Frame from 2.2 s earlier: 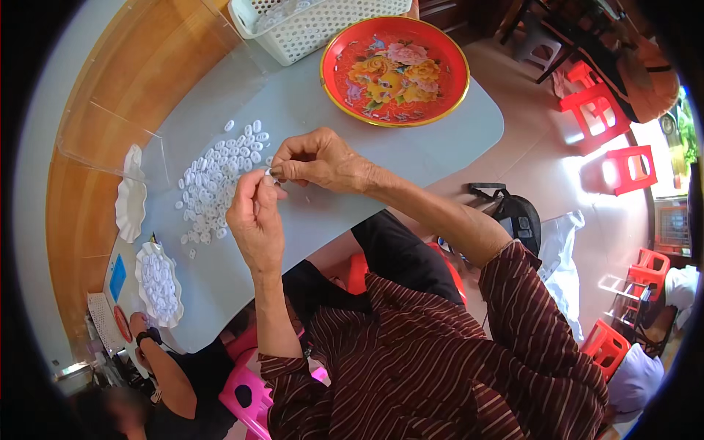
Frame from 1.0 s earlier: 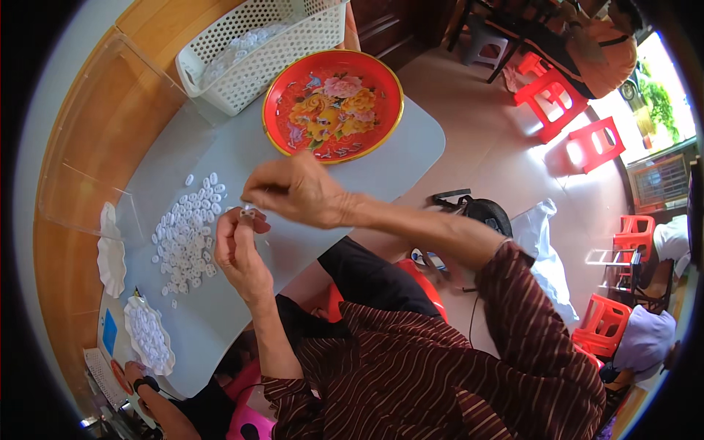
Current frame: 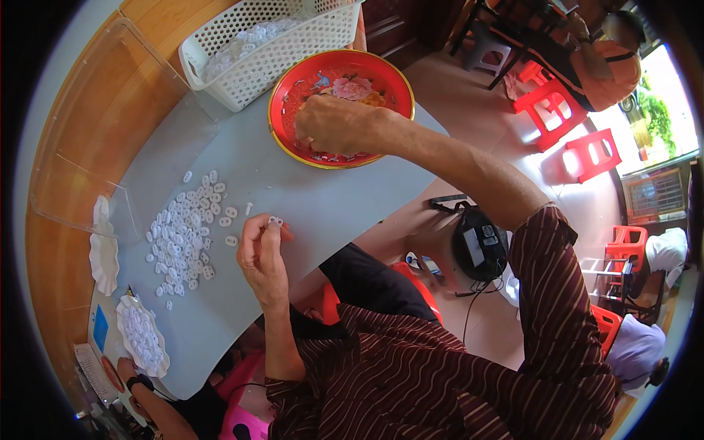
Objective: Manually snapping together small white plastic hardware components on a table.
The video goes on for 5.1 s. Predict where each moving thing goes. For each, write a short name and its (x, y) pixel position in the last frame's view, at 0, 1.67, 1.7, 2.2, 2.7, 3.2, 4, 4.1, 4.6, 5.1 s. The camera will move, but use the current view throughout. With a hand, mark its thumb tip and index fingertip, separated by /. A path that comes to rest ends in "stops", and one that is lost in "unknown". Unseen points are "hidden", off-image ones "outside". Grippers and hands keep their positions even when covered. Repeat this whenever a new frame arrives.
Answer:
white plastic two-hole base piece: (275, 221) (260, 240) (259, 239) (267, 237) (270, 239) (271, 242) (268, 234) (270, 235) (265, 232) (264, 232)
white oval plastic cover: (231, 240) (231, 240) (231, 240) (231, 240) (231, 240) (231, 240) (231, 240) (231, 240) (230, 237) (245, 231)
left hand: (271, 225)/(277, 223) (255, 242)/(261, 236) (255, 243)/(260, 237) (264, 240)/(267, 235) (267, 243)/(269, 238) (272, 246)/(273, 242) (267, 238)/(272, 231) (269, 240)/(273, 234) (229, 246)/(226, 232) (238, 232)/(249, 227)
right hand: (318, 140)/(319, 139) (272, 219)/(268, 218) (272, 218)/(267, 217) (275, 226)/(264, 214) (275, 234)/(267, 223) (270, 238)/(277, 235) (270, 230)/(275, 232) (271, 232)/(274, 232) stops

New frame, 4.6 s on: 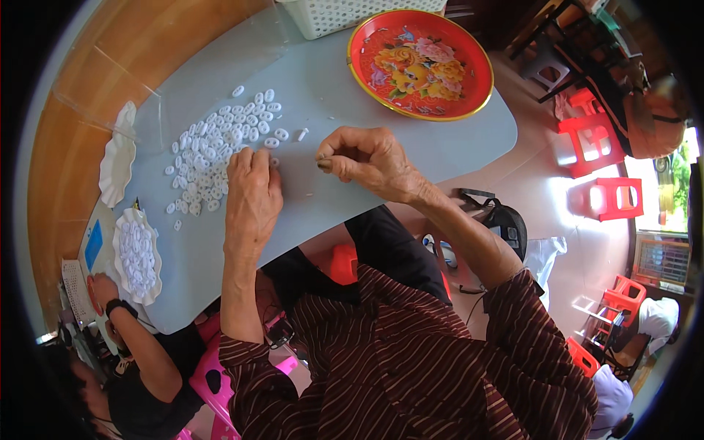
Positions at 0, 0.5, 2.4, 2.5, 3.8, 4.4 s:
white oval plastic cover: (274, 162) (300, 155) (323, 151) (323, 150) (331, 159) hidden
left hand: (270, 171)/(271, 155) (292, 153)/(304, 152) (309, 147)/(313, 159) (310, 148)/(312, 160) (314, 152)/(319, 165) (303, 178)/(317, 191)
right hand: (326, 163)/(327, 165) (328, 165)/(325, 161) (325, 172)/(319, 143) (325, 172)/(319, 144) (330, 172)/(329, 155) outside

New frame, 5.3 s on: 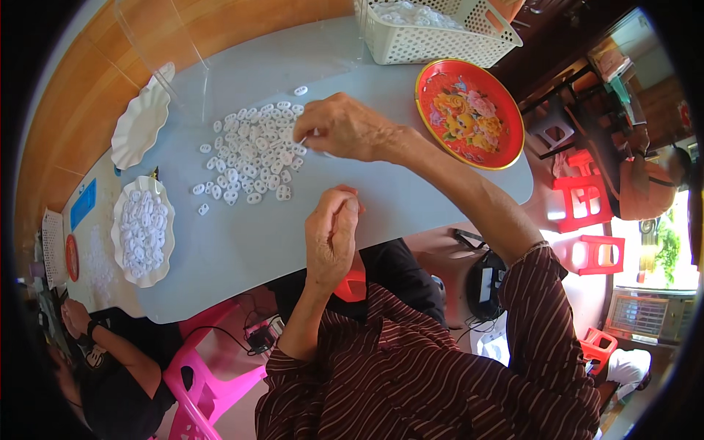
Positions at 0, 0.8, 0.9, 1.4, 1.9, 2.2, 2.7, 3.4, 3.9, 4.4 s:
white plastic two-hole base piece: hidden hidden hidden (342, 166) (355, 176) (355, 182) (363, 182) (365, 185) (371, 190) (372, 189)
left hand: (349, 203)/(355, 205) (336, 201)/(344, 198) (320, 192)/(328, 191) (347, 172)/(347, 167) (355, 177)/(359, 185) (355, 182)/(359, 190) (361, 186)/(364, 188) (364, 189)/(367, 189) (367, 191)/(369, 196) (371, 191)/(369, 198)
right hand: (310, 142)/(305, 140) (315, 157)/(318, 154) (323, 159)/(323, 154) (356, 170)/(352, 165) (439, 110)/(439, 110) (435, 113)/(433, 112) (442, 115)/(441, 113) (405, 153)/(400, 147) (384, 177)/(377, 168) (381, 183)/(375, 167)

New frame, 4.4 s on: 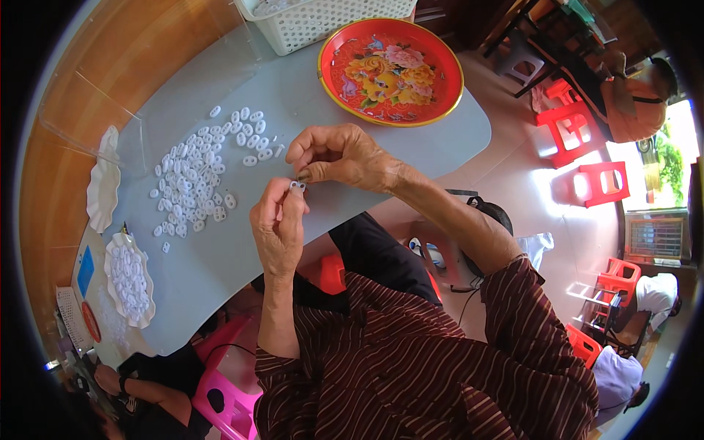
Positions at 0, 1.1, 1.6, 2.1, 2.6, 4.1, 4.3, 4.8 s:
white plastic two-hole base piece: (297, 185) (301, 187) (299, 182) (298, 183) (301, 171) hidden (301, 164) (302, 169)
white oval plastic cover: (250, 161) (250, 161) (250, 161) (250, 161) (253, 160) (299, 160) stops
left hand: (295, 187)/(297, 194) (302, 189)/(304, 195) (302, 186)/(303, 192) (305, 186)/(305, 189) (245, 169)/(249, 154) (292, 160)/(289, 154) (285, 155)/(288, 157) (288, 155)/(290, 164)
right hand: (304, 176)/(293, 162) (303, 177)/(307, 179) (301, 177)/(309, 179) (302, 177)/(308, 179) (304, 176)/(302, 175) (305, 170)/(298, 152) stops

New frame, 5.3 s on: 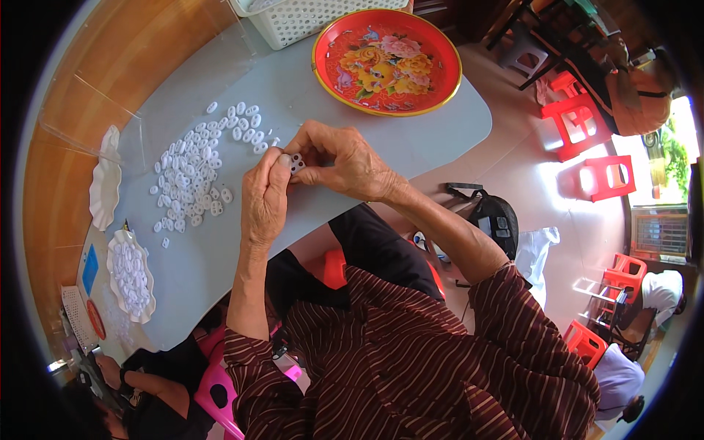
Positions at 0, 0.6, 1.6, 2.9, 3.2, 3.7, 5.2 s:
left hand: (283, 155)/(285, 165) (287, 159)/(290, 171) (315, 193)/(311, 194) (259, 208)/(269, 210) (238, 209)/(251, 213) (226, 217)/(238, 218) (263, 186)/(274, 188)
right hand: (294, 179)/(295, 155) (297, 181)/(300, 162) (253, 42)/(251, 39) (242, 176)/(241, 171) (229, 166)/(225, 162) (237, 169)/(234, 168) (297, 117)/(294, 115)

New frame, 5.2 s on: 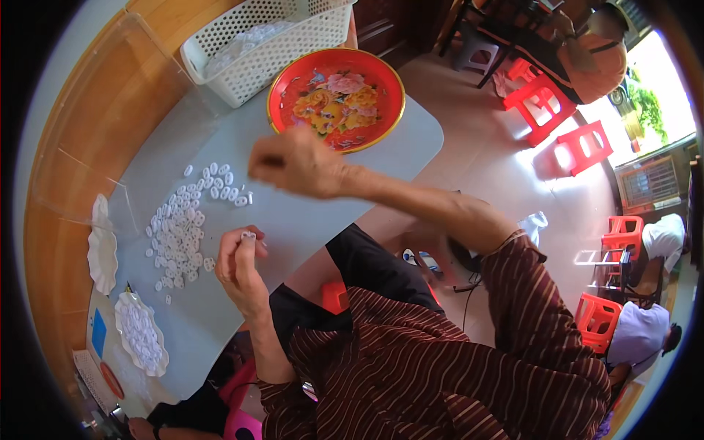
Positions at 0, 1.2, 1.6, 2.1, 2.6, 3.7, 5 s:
left hand: (245, 237)/(254, 237) (254, 250)/(261, 244) (253, 240)/(259, 238) (247, 245)/(258, 252) (252, 246)/(261, 255) (251, 242)/(258, 240) (242, 240)/(254, 241)
right hand: (262, 171)/(258, 170) (311, 121)/(315, 116) (277, 217)/(268, 218) (261, 230)/(255, 232) (260, 237)/(258, 233) (253, 228)/(258, 233) (254, 225)/(261, 229)

